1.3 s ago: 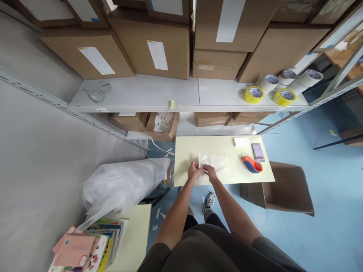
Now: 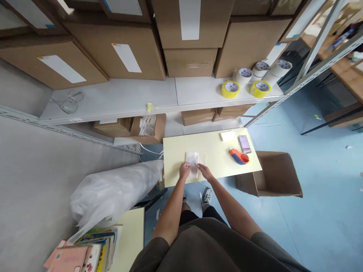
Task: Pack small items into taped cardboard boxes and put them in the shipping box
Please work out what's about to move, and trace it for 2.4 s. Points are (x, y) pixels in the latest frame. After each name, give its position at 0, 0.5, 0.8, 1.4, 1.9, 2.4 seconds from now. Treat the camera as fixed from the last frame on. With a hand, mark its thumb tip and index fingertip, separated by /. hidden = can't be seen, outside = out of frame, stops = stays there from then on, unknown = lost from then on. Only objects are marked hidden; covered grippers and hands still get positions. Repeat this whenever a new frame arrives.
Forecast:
pink item in white foam wrap: (192, 162) (193, 163) (197, 160) (174, 151) (169, 151) (173, 153)
left hand: (190, 167)/(190, 163) (192, 164)/(192, 162) (196, 166)/(196, 162) (169, 154)/(170, 151) (160, 158)/(160, 154) (148, 208)/(144, 202)
right hand: (197, 167)/(197, 165) (201, 160)/(197, 159) (202, 163)/(201, 162) (175, 151)/(175, 151) (170, 154)/(171, 150) (158, 188)/(152, 179)

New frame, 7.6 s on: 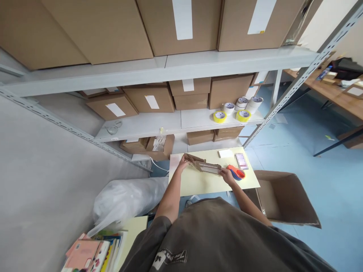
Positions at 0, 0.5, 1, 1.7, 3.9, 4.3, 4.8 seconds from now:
small cardboard box: (203, 164) (202, 165) (202, 167) (203, 171) (207, 173) stops
orange and blue tape dispenser: (236, 172) (236, 172) (236, 172) (236, 172) (209, 167) (210, 167) (211, 164)
left hand: (191, 160)/(187, 154) (195, 166)/(189, 158) (193, 166)/(192, 158) (195, 167)/(194, 164) (196, 165)/(193, 161) (198, 161)/(200, 164) (194, 160)/(195, 163)
right hand: (218, 170)/(219, 173) (212, 168)/(215, 160) (212, 167)/(212, 166) (210, 167)/(213, 165) (209, 168)/(211, 167) (210, 168)/(212, 168) (211, 167)/(215, 167)

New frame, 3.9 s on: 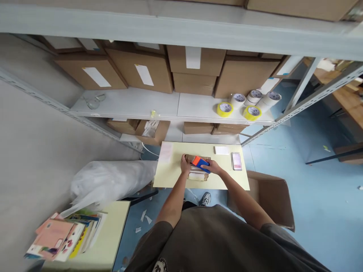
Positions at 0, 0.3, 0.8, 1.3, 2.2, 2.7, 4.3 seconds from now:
orange and blue tape dispenser: (201, 164) (201, 164) (203, 162) (205, 161) (201, 162) (201, 162) (215, 161)
left hand: (188, 159)/(185, 154) (190, 156)/(192, 159) (186, 155)/(186, 158) (180, 156)/(182, 159) (180, 159)/(182, 163) (188, 164)/(184, 153) (191, 168)/(191, 155)
right hand: (200, 166)/(203, 165) (202, 167)/(204, 166) (204, 166)/(208, 166) (205, 163)/(210, 163) (200, 165)/(206, 164) (199, 165)/(204, 162) (213, 165)/(220, 163)

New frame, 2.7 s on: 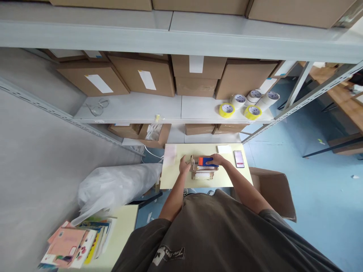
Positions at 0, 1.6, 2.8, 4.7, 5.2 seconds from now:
small cardboard box: (202, 168) (203, 166) (206, 167) hidden (202, 154)
orange and blue tape dispenser: (207, 162) (220, 160) (222, 163) (230, 169) (230, 169)
right hand: (205, 164)/(210, 162) (219, 164)/(225, 162) (221, 164)/(224, 163) unknown

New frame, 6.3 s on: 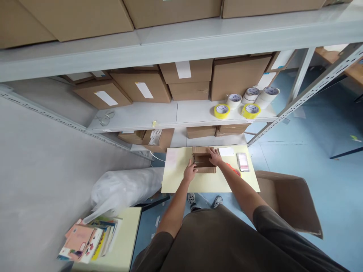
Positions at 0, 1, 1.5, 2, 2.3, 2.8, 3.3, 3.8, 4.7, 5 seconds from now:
pink item in white foam wrap: (171, 159) (173, 157) (174, 157) (169, 161) (169, 158) (203, 154) (203, 159) (201, 160) hidden hidden
right hand: (211, 160)/(208, 149) (180, 156)/(181, 149) (170, 169)/(169, 162) unknown

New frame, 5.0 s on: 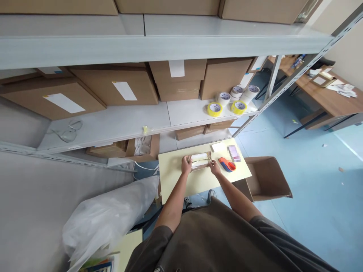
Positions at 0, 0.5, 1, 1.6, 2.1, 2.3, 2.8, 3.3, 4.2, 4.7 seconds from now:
small cardboard box: (199, 160) (199, 159) (199, 160) (199, 166) (200, 169) (200, 169) (200, 169) (200, 169) (201, 166) (204, 165)
orange and blue tape dispenser: (227, 164) (225, 162) (221, 163) (214, 160) (203, 165) (203, 165) (202, 164) (209, 162) (206, 162) (205, 162)
left hand: (191, 160)/(189, 156) (192, 157)/(185, 155) (194, 157)/(188, 156) (191, 161)/(189, 158) (192, 161)/(191, 159) (196, 162)/(197, 163) (194, 160)/(194, 161) (180, 163)/(181, 163) (188, 165)/(188, 165) (193, 161)/(193, 161)
right hand: (209, 163)/(210, 161) (230, 162)/(230, 158) (225, 168)/(225, 165) (218, 163)/(219, 160) (205, 168)/(206, 167) (205, 169)/(207, 168) (205, 168)/(205, 167) (211, 164)/(213, 163) (206, 165)/(210, 164) (207, 165)/(211, 162)

